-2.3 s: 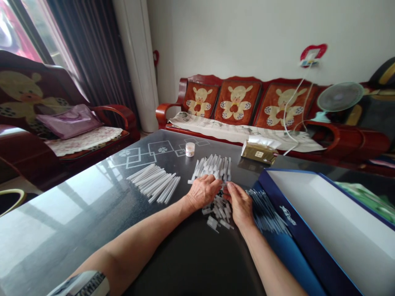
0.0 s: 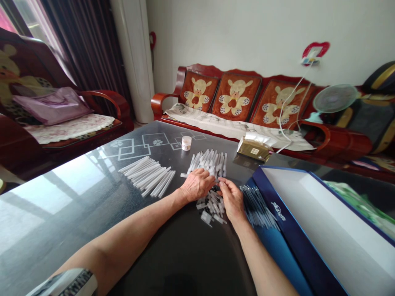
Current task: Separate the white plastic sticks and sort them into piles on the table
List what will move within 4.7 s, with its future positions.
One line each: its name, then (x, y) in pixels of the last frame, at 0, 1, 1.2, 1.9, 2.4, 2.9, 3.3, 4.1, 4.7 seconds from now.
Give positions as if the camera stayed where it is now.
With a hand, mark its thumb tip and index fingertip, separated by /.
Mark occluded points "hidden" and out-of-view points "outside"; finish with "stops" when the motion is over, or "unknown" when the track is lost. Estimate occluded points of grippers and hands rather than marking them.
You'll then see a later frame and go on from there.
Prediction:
white plastic pen barrel: (202, 178) (201, 177) (201, 177) (196, 175) (196, 172) (212, 181) (222, 177) (224, 185) (224, 186)
thin dark pen refill: hidden hidden hidden (214, 182) (242, 192) hidden hidden hidden hidden
left hand: (216, 183)/(211, 182) (215, 183)/(211, 181) (214, 184)/(217, 179) (215, 183)/(210, 181) (209, 178)/(213, 175) (218, 186)/(222, 183) (217, 177)/(213, 180) (224, 188)/(219, 188) (222, 190)/(219, 189)
right hand: (221, 181)/(219, 179) (219, 182)/(218, 180) (219, 182)/(218, 181) (218, 185)/(215, 182) (247, 195)/(244, 194) (227, 189)/(227, 185) (229, 186)/(232, 187) (232, 183)/(231, 187) (234, 182)/(231, 183)

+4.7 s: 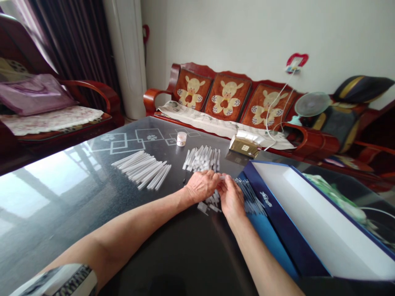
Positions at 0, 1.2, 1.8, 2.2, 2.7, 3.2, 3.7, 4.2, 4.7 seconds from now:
white plastic pen barrel: (219, 178) (210, 175) (208, 175) (180, 156) hidden hidden hidden hidden hidden
white plastic pen barrel: hidden hidden hidden hidden hidden hidden (189, 155) (188, 155) (210, 171)
left hand: (218, 181)/(215, 181) (213, 175)/(207, 176) (212, 176)/(211, 174) (188, 155)/(188, 155) unknown
right hand: (229, 173)/(226, 175) (222, 178)/(217, 178) (225, 179)/(220, 175) (225, 178)/(220, 175) (223, 177)/(219, 176) (223, 177)/(218, 176) (222, 178)/(218, 177) (222, 178)/(218, 177) (231, 175)/(224, 174)

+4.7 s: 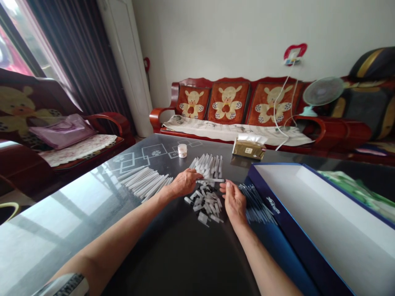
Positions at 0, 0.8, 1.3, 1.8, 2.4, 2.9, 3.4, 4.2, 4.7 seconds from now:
white plastic pen barrel: (209, 180) (198, 188) (197, 187) (197, 187) (197, 187) (197, 187) (197, 187) (196, 187) (191, 187)
left hand: (192, 181)/(202, 179) (213, 190)/(210, 188) (214, 191)/(209, 189) (213, 190)/(208, 189) (213, 190)/(209, 189) (213, 190)/(208, 189) (213, 191)/(208, 189) (213, 190)/(210, 188) (210, 189)/(211, 185)
right hand: (228, 183)/(224, 182) (218, 187)/(216, 187) (217, 186)/(216, 187) (218, 187)/(216, 187) (217, 189)/(215, 185) (217, 188)/(216, 185) (218, 187)/(217, 184) (216, 188)/(216, 187) (230, 185)/(231, 179)

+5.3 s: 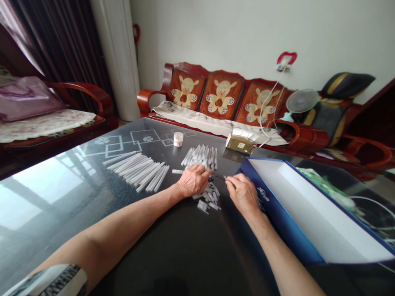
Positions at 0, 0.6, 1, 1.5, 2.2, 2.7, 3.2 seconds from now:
white plastic pen barrel: (191, 173) (198, 156) (210, 165) (212, 174) (211, 174) (210, 175) (209, 178)
thin dark pen refill: (222, 177) (234, 184) hidden hidden hidden hidden hidden
left hand: (209, 178)/(212, 172) (204, 154)/(205, 150) (201, 157)/(200, 155) (207, 175)/(208, 175) (210, 179)/(210, 178) (220, 173)/(215, 183) (217, 174)/(216, 182)
right hand: (229, 181)/(226, 180) (237, 181)/(235, 177) (223, 170)/(222, 172) (219, 171)/(221, 171) (216, 170)/(217, 169) (221, 169)/(220, 169) (216, 175)/(215, 174)

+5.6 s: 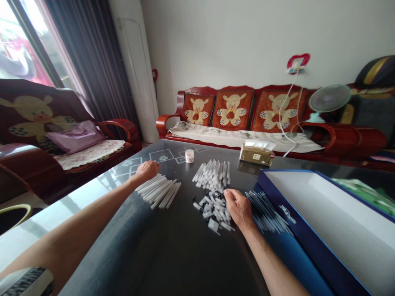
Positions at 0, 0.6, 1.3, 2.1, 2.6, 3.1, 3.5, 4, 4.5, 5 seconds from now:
white plastic pen barrel: hidden (196, 172) (195, 168) (212, 190) (207, 190) stops

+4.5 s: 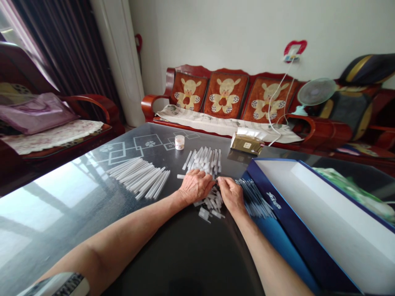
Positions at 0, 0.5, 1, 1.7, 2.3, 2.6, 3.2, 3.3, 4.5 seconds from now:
white plastic pen barrel: (197, 178) (197, 179) (197, 179) (196, 178) (195, 177) (191, 177) (192, 175) (191, 175) (212, 171)
thin dark pen refill: hidden hidden hidden hidden (218, 179) (226, 178) (220, 178) (230, 182) hidden
left hand: (214, 182)/(208, 182) (215, 183)/(208, 182) (214, 183)/(208, 182) (213, 182)/(206, 182) (214, 182)/(214, 177) (212, 180)/(208, 180) (212, 180)/(213, 176) (209, 179)/(212, 174) (202, 166)/(204, 164)
right hand: (221, 178)/(217, 179) (221, 177)/(217, 180) (220, 178)/(216, 179) (220, 180)/(218, 179) (224, 178)/(221, 178) (231, 177)/(233, 169) (224, 182)/(220, 181) (234, 184)/(231, 182) (226, 171)/(230, 170)

